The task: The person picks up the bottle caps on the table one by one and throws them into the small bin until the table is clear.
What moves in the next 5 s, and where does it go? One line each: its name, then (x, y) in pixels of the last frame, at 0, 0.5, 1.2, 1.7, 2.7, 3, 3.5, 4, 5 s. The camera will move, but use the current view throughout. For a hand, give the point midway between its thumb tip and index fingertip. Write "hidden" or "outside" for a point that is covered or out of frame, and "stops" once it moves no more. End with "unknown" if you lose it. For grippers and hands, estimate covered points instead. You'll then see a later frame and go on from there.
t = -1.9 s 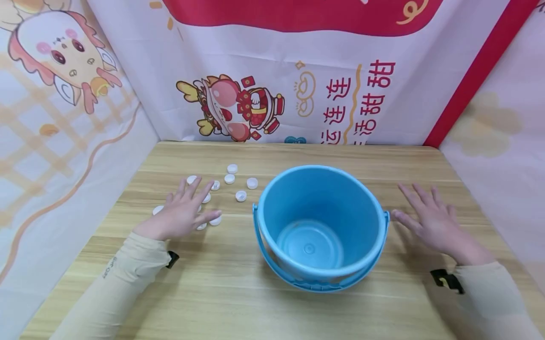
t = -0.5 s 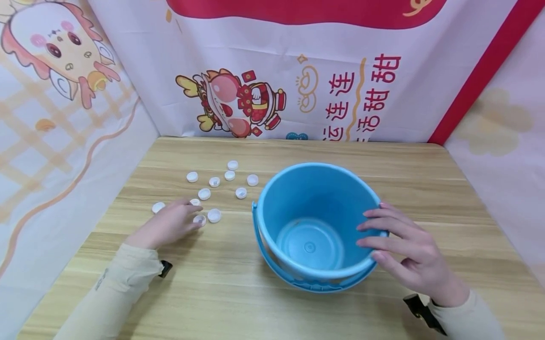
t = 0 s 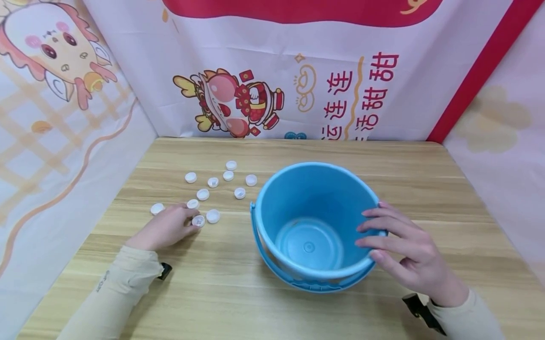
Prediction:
white bottle cap: (198, 221) (199, 221) (198, 215) (216, 202) (300, 177) (306, 179) (310, 178) (312, 180) (297, 239)
left hand: (197, 223) (198, 223) (197, 216) (216, 206) (298, 184) (305, 185) (309, 184) (310, 186) (262, 179)

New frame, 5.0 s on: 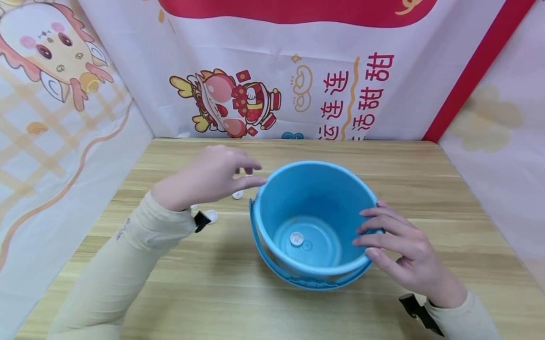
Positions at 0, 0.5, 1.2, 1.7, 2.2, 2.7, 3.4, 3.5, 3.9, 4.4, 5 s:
white bottle cap: (211, 215) (211, 215) (211, 215) (211, 218) (210, 218) (210, 217) (210, 218) (210, 218) (212, 219) (213, 206) (240, 181)
left hand: (259, 178) (209, 199) (210, 213) (209, 219) (206, 222) (209, 220) (208, 220) (208, 220) (212, 220) (215, 209) (246, 183)

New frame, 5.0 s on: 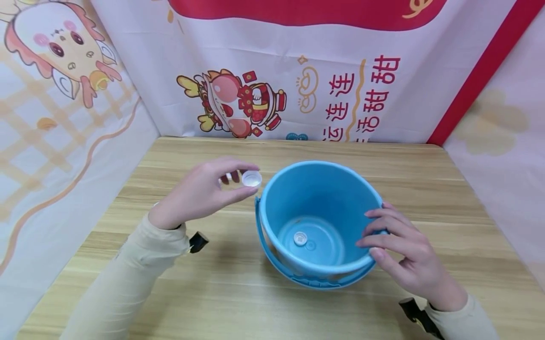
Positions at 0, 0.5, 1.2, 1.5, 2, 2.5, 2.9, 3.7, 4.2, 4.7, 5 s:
white bottle cap: (251, 178) (300, 167) (319, 177) (319, 178) (319, 179) (342, 252) stops
left hand: (253, 182) (298, 170) (318, 178) (317, 181) (318, 183) (306, 185) (274, 170) (236, 184) (236, 190) (241, 194) (241, 194)

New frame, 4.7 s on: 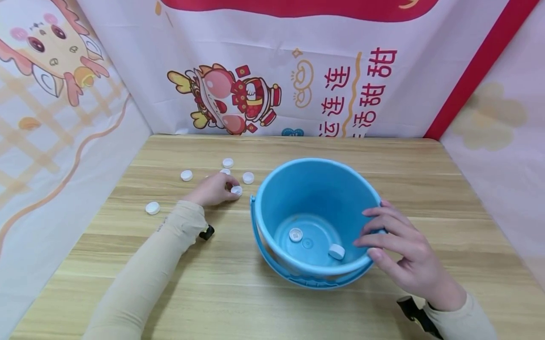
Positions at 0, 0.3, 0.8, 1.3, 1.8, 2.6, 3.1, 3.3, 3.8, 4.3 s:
white bottle cap: (237, 191) (237, 191) (236, 191) (237, 192) (235, 191) (248, 171) (266, 163) (279, 164) (306, 166) (319, 173)
left hand: (236, 192) (236, 192) (237, 192) (237, 192) (235, 194) (250, 173) (268, 165) (280, 166) (307, 168) (319, 176)

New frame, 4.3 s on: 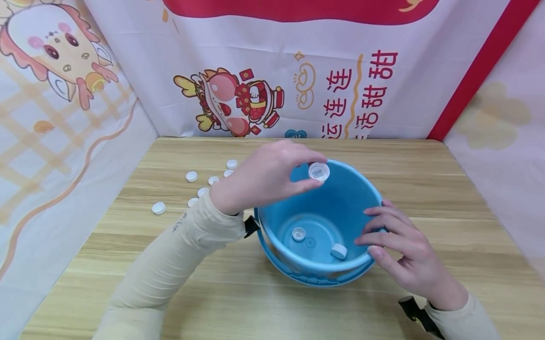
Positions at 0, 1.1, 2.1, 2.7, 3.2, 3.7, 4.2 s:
white bottle cap: (318, 172) (330, 237) stops
left hand: (319, 175) (308, 182) (246, 165) (212, 178) (200, 188) (197, 196) (196, 203)

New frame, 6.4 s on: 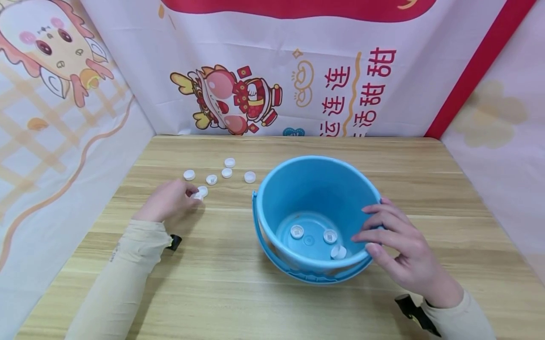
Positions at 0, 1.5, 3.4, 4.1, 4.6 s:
white bottle cap: (197, 196) (289, 181) (298, 219) stops
left hand: (197, 198) (288, 184) (231, 176) (235, 177) (251, 170)

